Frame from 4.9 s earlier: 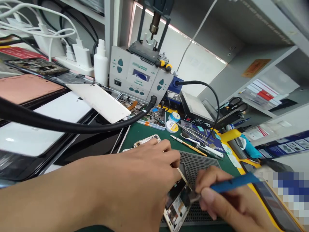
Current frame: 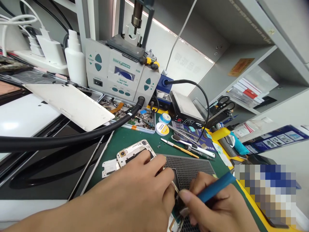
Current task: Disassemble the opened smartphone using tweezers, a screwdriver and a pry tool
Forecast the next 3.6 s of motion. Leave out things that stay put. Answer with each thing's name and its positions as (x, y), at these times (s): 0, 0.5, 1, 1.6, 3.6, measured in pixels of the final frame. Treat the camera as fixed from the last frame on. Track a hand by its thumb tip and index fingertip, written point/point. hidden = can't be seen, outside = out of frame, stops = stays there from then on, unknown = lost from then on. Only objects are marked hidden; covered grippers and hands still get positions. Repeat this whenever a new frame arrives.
opened white and gold smartphone: (175, 195) (176, 195) (175, 196) (175, 195) (162, 189)
blue-handled metal pry tool: (215, 188) (220, 195) (223, 198) (227, 202) (227, 179)
left hand: (166, 210)/(169, 196) (166, 204)/(168, 194) (165, 213)/(167, 196) (171, 208)/(173, 190) (170, 205)/(170, 190)
right hand: (178, 192)/(192, 209) (180, 199)/(194, 215) unknown

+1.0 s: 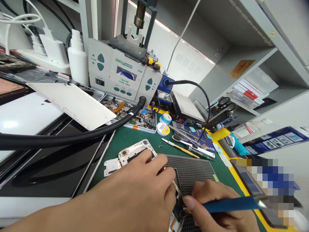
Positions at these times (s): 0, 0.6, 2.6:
opened white and gold smartphone: (176, 195) (176, 194) (163, 188)
blue-handled metal pry tool: (223, 198) (227, 201) (227, 179)
left hand: (166, 212)/(168, 196) (172, 207)/(174, 189) (170, 204)/(171, 190)

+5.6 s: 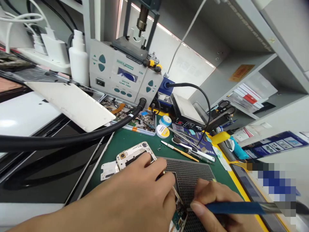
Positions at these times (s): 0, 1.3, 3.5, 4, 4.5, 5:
opened white and gold smartphone: (176, 198) (160, 200) hidden hidden (168, 192) (160, 205)
blue-handled metal pry tool: hidden (217, 164) hidden (287, 219) (279, 205) (237, 175)
left hand: (166, 208)/(172, 197) (153, 221)/(175, 190) unknown

